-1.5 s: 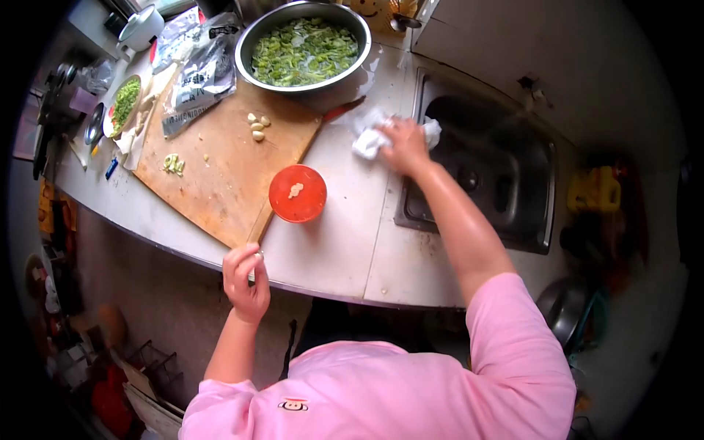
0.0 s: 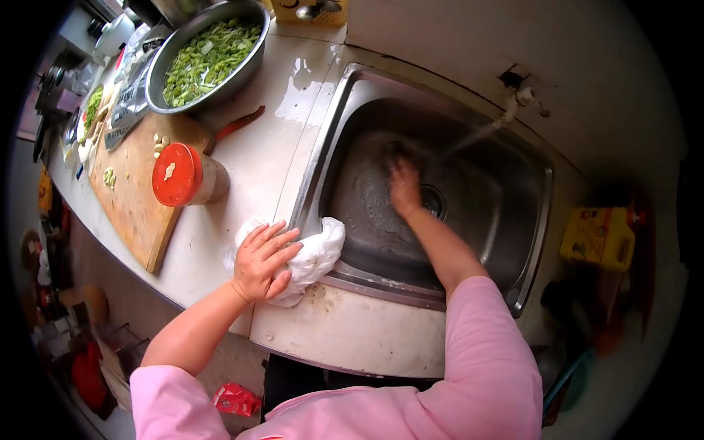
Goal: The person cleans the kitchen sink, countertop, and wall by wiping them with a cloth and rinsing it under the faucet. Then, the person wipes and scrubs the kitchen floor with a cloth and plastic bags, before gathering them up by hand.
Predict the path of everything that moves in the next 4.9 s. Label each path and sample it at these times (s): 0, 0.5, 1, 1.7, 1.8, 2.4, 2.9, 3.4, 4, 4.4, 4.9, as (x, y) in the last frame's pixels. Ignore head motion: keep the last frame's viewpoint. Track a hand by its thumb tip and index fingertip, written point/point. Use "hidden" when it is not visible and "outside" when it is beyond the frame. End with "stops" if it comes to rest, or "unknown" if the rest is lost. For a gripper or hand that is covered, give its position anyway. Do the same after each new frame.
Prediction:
dark steel wool scrubber: (396, 156) (404, 177) (427, 157) (425, 246) (444, 238) (469, 188) (450, 202) (434, 173) (456, 208) stops
right hand: (394, 179)/(392, 163) (398, 190)/(398, 174) (416, 172)/(411, 158) (439, 263)/(426, 257) (445, 258)/(432, 250) (449, 196)/(465, 175) (440, 228)/(451, 202) (423, 199)/(426, 179) (469, 212)/(469, 197) (650, 215)/(647, 215) (636, 208)/(636, 203)

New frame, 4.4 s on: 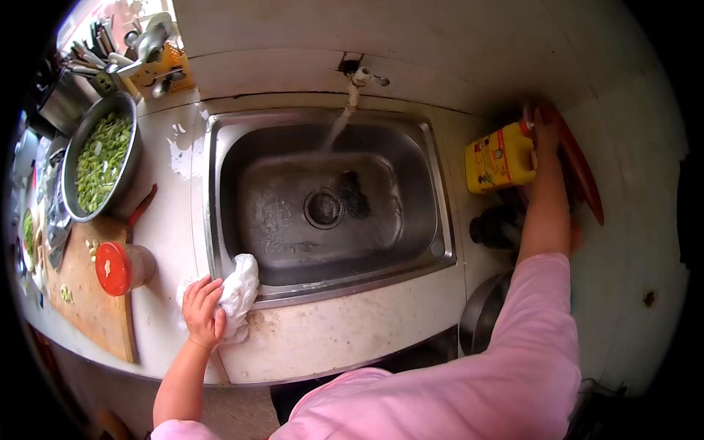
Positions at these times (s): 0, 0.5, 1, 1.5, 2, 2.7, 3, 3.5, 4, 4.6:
dark steel wool scrubber: (353, 195) (353, 195) (353, 195) (353, 195) (353, 195) (323, 165) (299, 185) (275, 191) (296, 173) (381, 94)
right hand: (546, 116)/(545, 117) (530, 117)/(530, 112) (517, 110)/(510, 104) (373, 76)/(370, 96) (320, 159)/(315, 157) (316, 165)/(321, 159) (302, 204)/(295, 190) (273, 208)/(269, 190) (284, 184)/(290, 164) (368, 90)/(380, 83)

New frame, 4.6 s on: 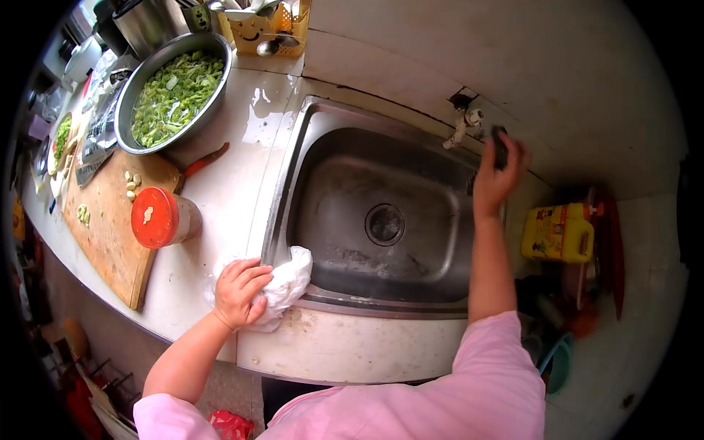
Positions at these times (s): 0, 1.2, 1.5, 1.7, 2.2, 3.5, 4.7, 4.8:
dark steel wool scrubber: (499, 147) (463, 199) (454, 113) (446, 172) (449, 142) (345, 175) (336, 227) (315, 188)
right hand: (489, 139)/(500, 136) (466, 144)/(470, 155) (446, 117)/(454, 112) (447, 175)/(446, 166) (451, 147)/(449, 139) (332, 194)/(341, 172) (338, 258)/(331, 234) (309, 218)/(311, 194)

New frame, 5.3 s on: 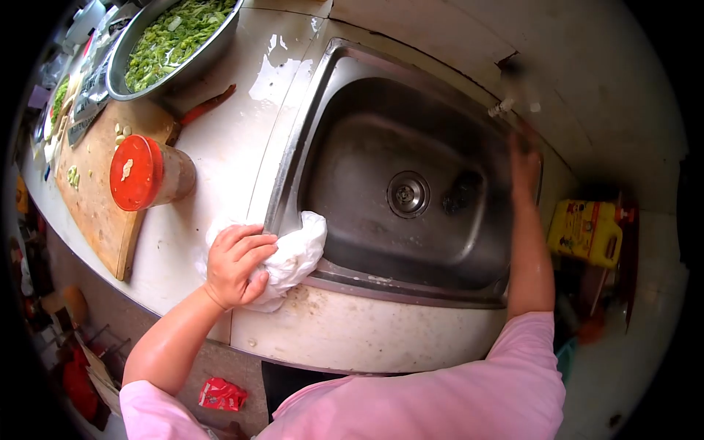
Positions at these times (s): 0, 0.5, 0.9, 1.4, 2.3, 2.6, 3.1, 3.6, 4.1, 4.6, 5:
white cloth: (286, 257) (285, 257) (286, 257) (286, 256) (287, 257) (285, 262) (311, 211) (459, 128) (476, 104) (474, 119) (448, 144)
dark steel wool scrubber: (462, 192) (462, 192) (462, 192) (367, 147) (336, 210) (430, 162) hidden hidden hidden (466, 184) (466, 184)
right hand: (506, 132)/(515, 121) (527, 112)/(533, 104) (479, 113)/(471, 108) (371, 174)/(368, 154) (355, 225)/(339, 219) (433, 157)/(431, 146) (467, 119)/(454, 112) (485, 127)/(474, 115) (483, 111)/(491, 99) (501, 116)/(494, 111) (529, 132)/(532, 118)

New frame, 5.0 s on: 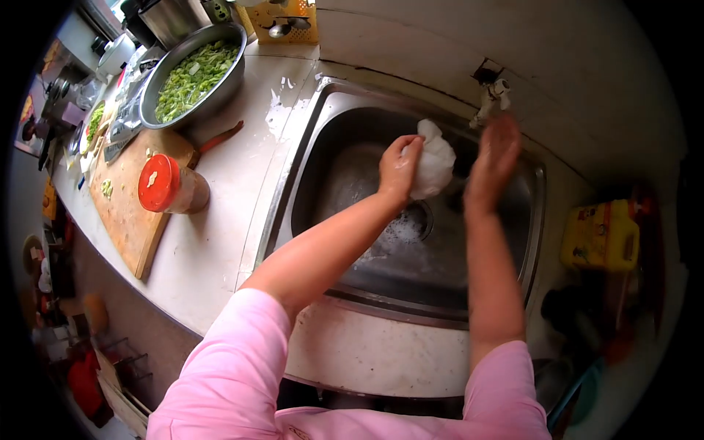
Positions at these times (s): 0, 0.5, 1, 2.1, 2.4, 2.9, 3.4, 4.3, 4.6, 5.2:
white cloth: (431, 161) (389, 175) (341, 159) (278, 71) (236, 176) (230, 170) (210, 220) (208, 303) (171, 220) (357, 329)
jar with red lid: (173, 185) (173, 185) (173, 185) (173, 185) (173, 185) (173, 185) (156, 184) (199, 163) stops
red chili pepper: (220, 137) (220, 137) (220, 137) (220, 137) (220, 137) (220, 137) (220, 137) (198, 293) (143, 276) (193, 225)
left hand: (418, 141)/(420, 140) (389, 162)/(385, 170) (338, 190)/(325, 153) (199, 263)/(197, 237) (197, 264)/(193, 238) (194, 249)/(139, 209) (174, 208)/(117, 180) (180, 303)/(170, 284) (133, 287)/(124, 278) (179, 234)/(169, 215)
right hand: (497, 130)/(501, 116) (390, 170)/(392, 170) (347, 173)/(366, 153) (269, 74)/(263, 63) (241, 179)/(223, 178) (228, 176)/(216, 161) (215, 213)/(202, 202) (205, 292)/(211, 266) (147, 238)/(157, 210) (351, 344)/(351, 329)

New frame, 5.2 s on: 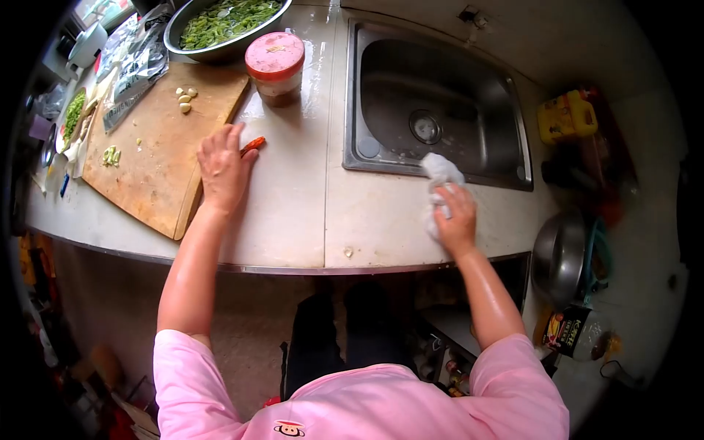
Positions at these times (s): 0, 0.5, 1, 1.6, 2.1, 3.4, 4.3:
white cloth: (442, 189) (320, 220) (522, 207) (429, 239) (473, 238) (377, 233) (232, 273)
red chili pepper: (252, 146) (243, 160) stops
left hand: (249, 147)/(241, 124) (262, 232)/(235, 205) unknown
right hand: (439, 209)/(439, 190) (317, 244)/(307, 229) (516, 209)/(524, 200) (429, 238)/(433, 222) (462, 249)/(468, 230) (375, 237)/(378, 205) (223, 264)/(210, 249)

